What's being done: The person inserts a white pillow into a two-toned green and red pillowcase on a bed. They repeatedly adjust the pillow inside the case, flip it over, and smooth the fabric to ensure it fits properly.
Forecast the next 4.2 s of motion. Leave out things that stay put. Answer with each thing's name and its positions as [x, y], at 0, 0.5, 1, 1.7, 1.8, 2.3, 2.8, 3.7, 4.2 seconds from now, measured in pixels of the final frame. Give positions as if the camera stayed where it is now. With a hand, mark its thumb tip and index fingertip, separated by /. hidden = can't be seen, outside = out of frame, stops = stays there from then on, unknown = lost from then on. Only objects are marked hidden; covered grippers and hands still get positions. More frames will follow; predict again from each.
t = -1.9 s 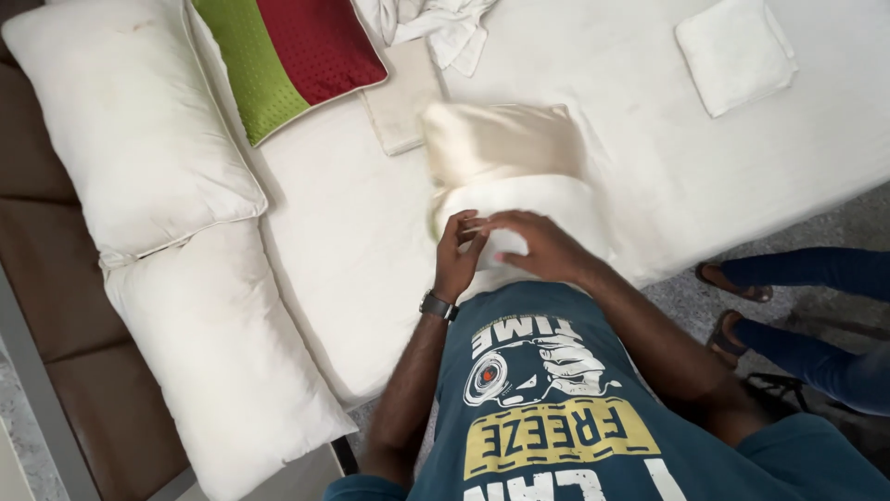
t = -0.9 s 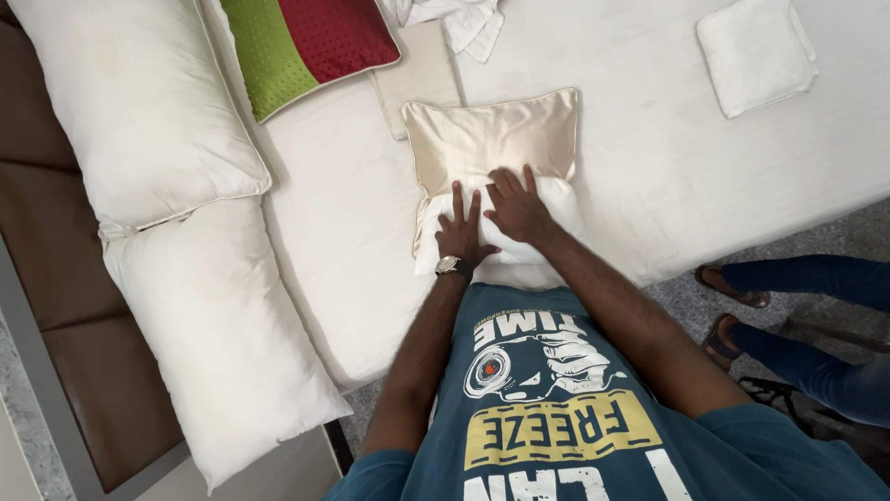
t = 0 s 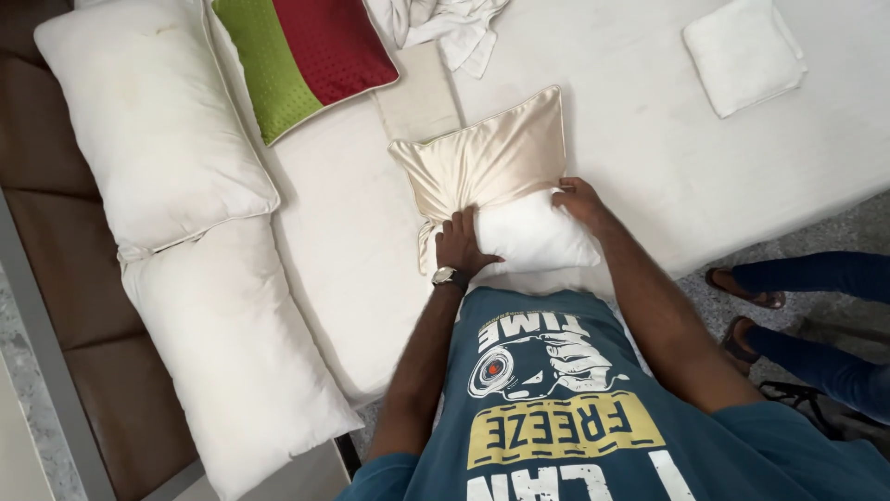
green and red pillowcase with cream satin back: [487, 160] [466, 160] [474, 138] [476, 148] [473, 147] [474, 140] [490, 136] [481, 135] [478, 141]
small white pillow insert: [512, 232] [472, 236] [463, 215] [470, 222] [470, 230] [469, 213] [482, 213] [511, 207] [517, 215]
left hand: [503, 262]/[471, 207] [532, 251]/[505, 197] [494, 204]/[479, 167] [507, 245]/[485, 190] [512, 276]/[484, 202] [485, 223]/[485, 190] [475, 210]/[465, 183] [488, 216]/[450, 179] [506, 208]/[473, 190]
right hand: [550, 200]/[561, 183] [494, 190]/[525, 183] [506, 208]/[506, 216] [533, 194]/[531, 195] [531, 189]/[524, 191] [512, 186]/[506, 191] [515, 190]/[495, 182] [528, 159]/[514, 140] [537, 166]/[536, 168]

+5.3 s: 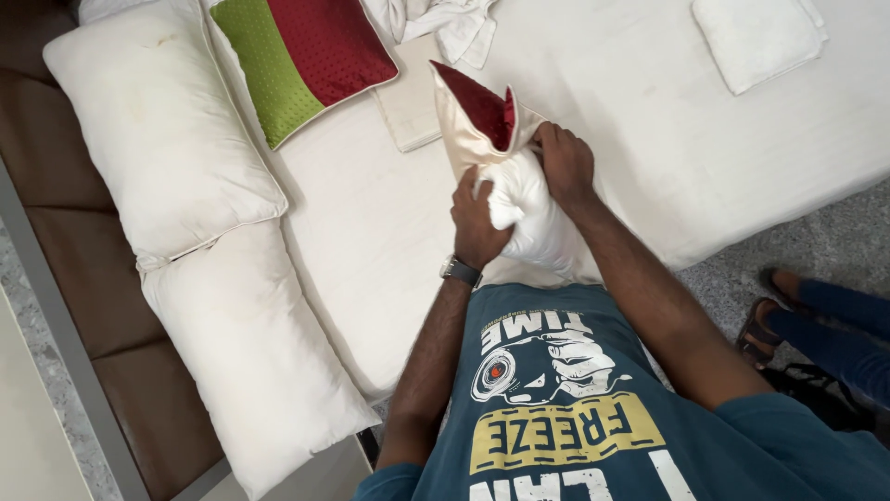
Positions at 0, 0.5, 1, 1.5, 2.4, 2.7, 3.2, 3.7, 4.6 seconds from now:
green and red pillowcase with cream satin back: [483, 132] [510, 127] [525, 125] [532, 112] [547, 113] [550, 110] [557, 106] [549, 107] [552, 145]
small white pillow insert: [526, 212] [545, 208] [546, 210] [549, 198] [552, 207] [554, 204] [558, 200] [551, 201] [549, 204]
left hand: [517, 221]/[493, 185] [555, 215]/[526, 182] [530, 177]/[525, 173] [545, 182]/[524, 149] [555, 165]/[553, 149] [565, 176]/[562, 145] [568, 162]/[558, 140] [581, 227]/[575, 171] [540, 215]/[496, 178]
right hand: [537, 148]/[541, 137] [563, 157]/[567, 152] [572, 178]/[565, 178] [553, 180]/[569, 163] [578, 172]/[580, 176] [579, 170]/[584, 173] [600, 157]/[605, 153] [570, 157]/[582, 153] [552, 209]/[562, 162]

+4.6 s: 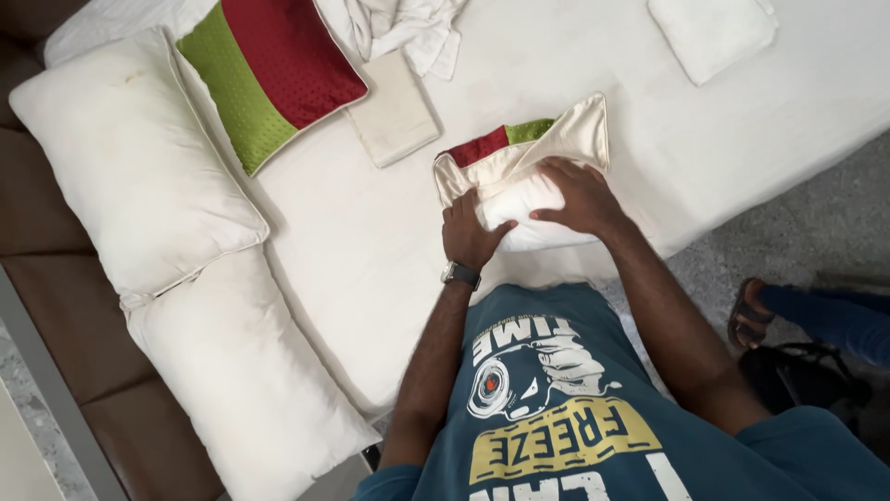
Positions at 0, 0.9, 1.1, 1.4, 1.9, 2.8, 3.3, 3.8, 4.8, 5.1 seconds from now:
green and red pillowcase with cream satin back: [526, 153] [512, 180] [481, 191] [462, 206] [468, 212] [465, 214] [464, 210] [465, 201] [465, 191] [464, 190]
small white pillow insert: [528, 212] [525, 247] [501, 247] [486, 258] [483, 260] [471, 265] [473, 262] [474, 250] [468, 242] [467, 241]
left hand: [520, 223]/[474, 189] [474, 211]/[456, 212] [444, 217]/[423, 217] [436, 225]/[440, 205] [464, 210]/[458, 221] [452, 206]/[448, 221] [495, 235]/[473, 210] [492, 220]/[472, 207] [456, 194]/[454, 199] [458, 198]/[459, 199]
right hand: [532, 216]/[538, 169] [532, 224]/[533, 202] [566, 249]/[542, 208] [544, 267]/[528, 230] [528, 240]/[518, 222] [505, 253]/[504, 235] [505, 226]/[512, 220] [518, 201]/[518, 200] [512, 217]/[507, 196] [517, 203]/[521, 201]

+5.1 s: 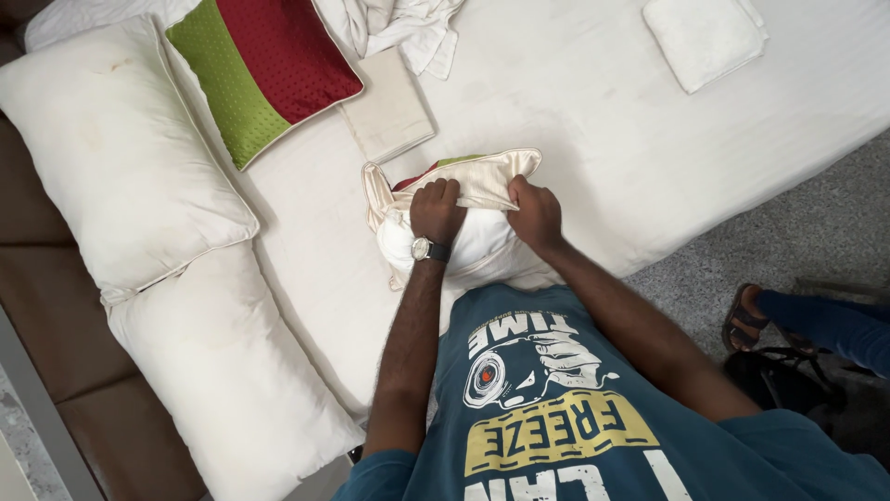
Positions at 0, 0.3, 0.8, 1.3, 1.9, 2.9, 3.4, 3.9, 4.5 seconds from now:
small white pillow insert: [462, 239] [462, 240] [463, 235] [458, 227] [471, 231] [453, 231] [463, 229] [460, 222] [448, 173]
left hand: [454, 196]/[454, 197] [457, 196]/[458, 187] [442, 206]/[429, 196] [404, 211]/[395, 196] [429, 216]/[409, 212] [415, 235]/[406, 210] [407, 221]/[405, 220] [408, 231]/[403, 211] [448, 242]/[394, 231]
right hand: [512, 202]/[515, 200] [517, 186]/[513, 186] [517, 203]/[509, 184] [529, 192]/[519, 178] [536, 196]/[524, 178] [488, 189]/[481, 193] [499, 196]/[498, 195] [507, 185]/[512, 186] [498, 216]/[502, 176]

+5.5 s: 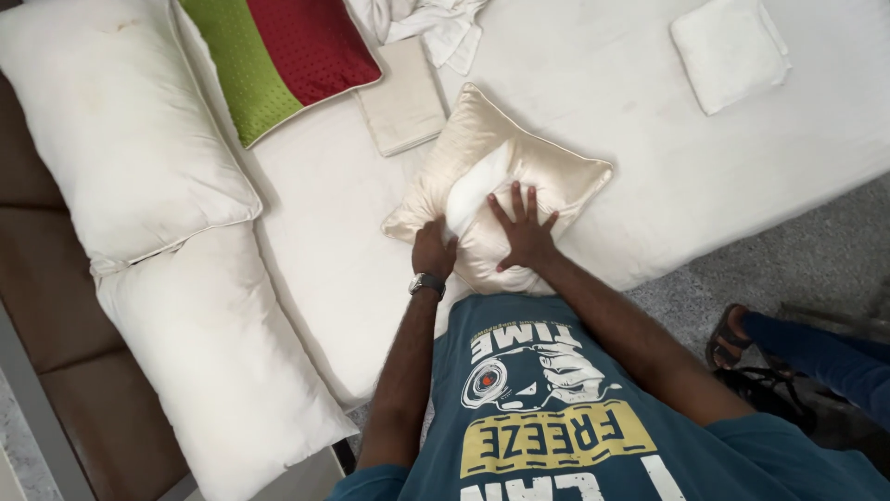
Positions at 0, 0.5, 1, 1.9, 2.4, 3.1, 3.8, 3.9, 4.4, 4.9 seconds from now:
green and red pillowcase with cream satin back: [498, 192] [493, 199] [501, 215] [487, 210] [487, 216] [486, 220] [481, 214] [478, 217] [472, 187] [457, 214]
small white pillow insert: [477, 188] [463, 197] [486, 214] [489, 188] [466, 216] [464, 234] [443, 209] [443, 208] hidden hidden
left hand: [456, 241]/[443, 217] [426, 246]/[396, 229] [456, 290]/[464, 244] [467, 263]/[464, 261] [468, 295]/[456, 307] [489, 281]/[440, 240] [460, 234]/[415, 216] [458, 234]/[416, 217] [423, 198]/[409, 186] [405, 175]/[364, 202]
right hand: [499, 270]/[489, 196] [499, 242]/[475, 187] [496, 256]/[485, 250] [473, 256]/[467, 223] [486, 242]/[490, 192] [512, 304]/[477, 261] [519, 230]/[541, 223] [517, 229]/[526, 232] [472, 220]/[496, 207] [502, 297]/[464, 243]

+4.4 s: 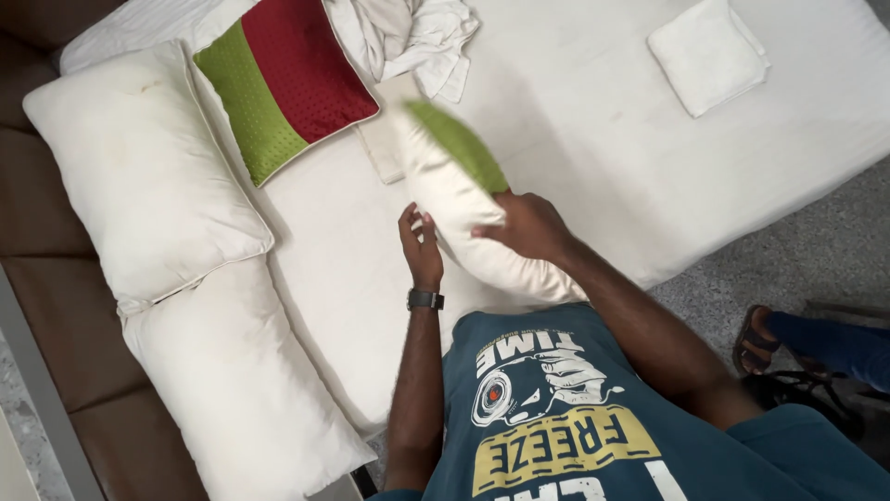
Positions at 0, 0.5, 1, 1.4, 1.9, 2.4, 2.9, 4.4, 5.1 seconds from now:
green and red pillowcase with cream satin back: [473, 202] [460, 229] [436, 263] [444, 263] [453, 219] [454, 229] [472, 194] [473, 209] [484, 193]
left hand: [426, 215]/[413, 204] [407, 195]/[370, 222] [339, 263]/[351, 273] [383, 257]/[368, 266] [393, 240]/[365, 214] [354, 204]/[364, 216] [492, 254]/[464, 207] [465, 280]/[410, 260] [479, 261]/[468, 265]
right hand: [475, 234]/[498, 219] [511, 308]/[469, 257] [515, 267]/[501, 252] [512, 231]/[520, 220] [528, 235]/[516, 173] [516, 163]/[522, 181] [492, 259]/[483, 203] [537, 311]/[522, 264] [531, 234]/[552, 224]

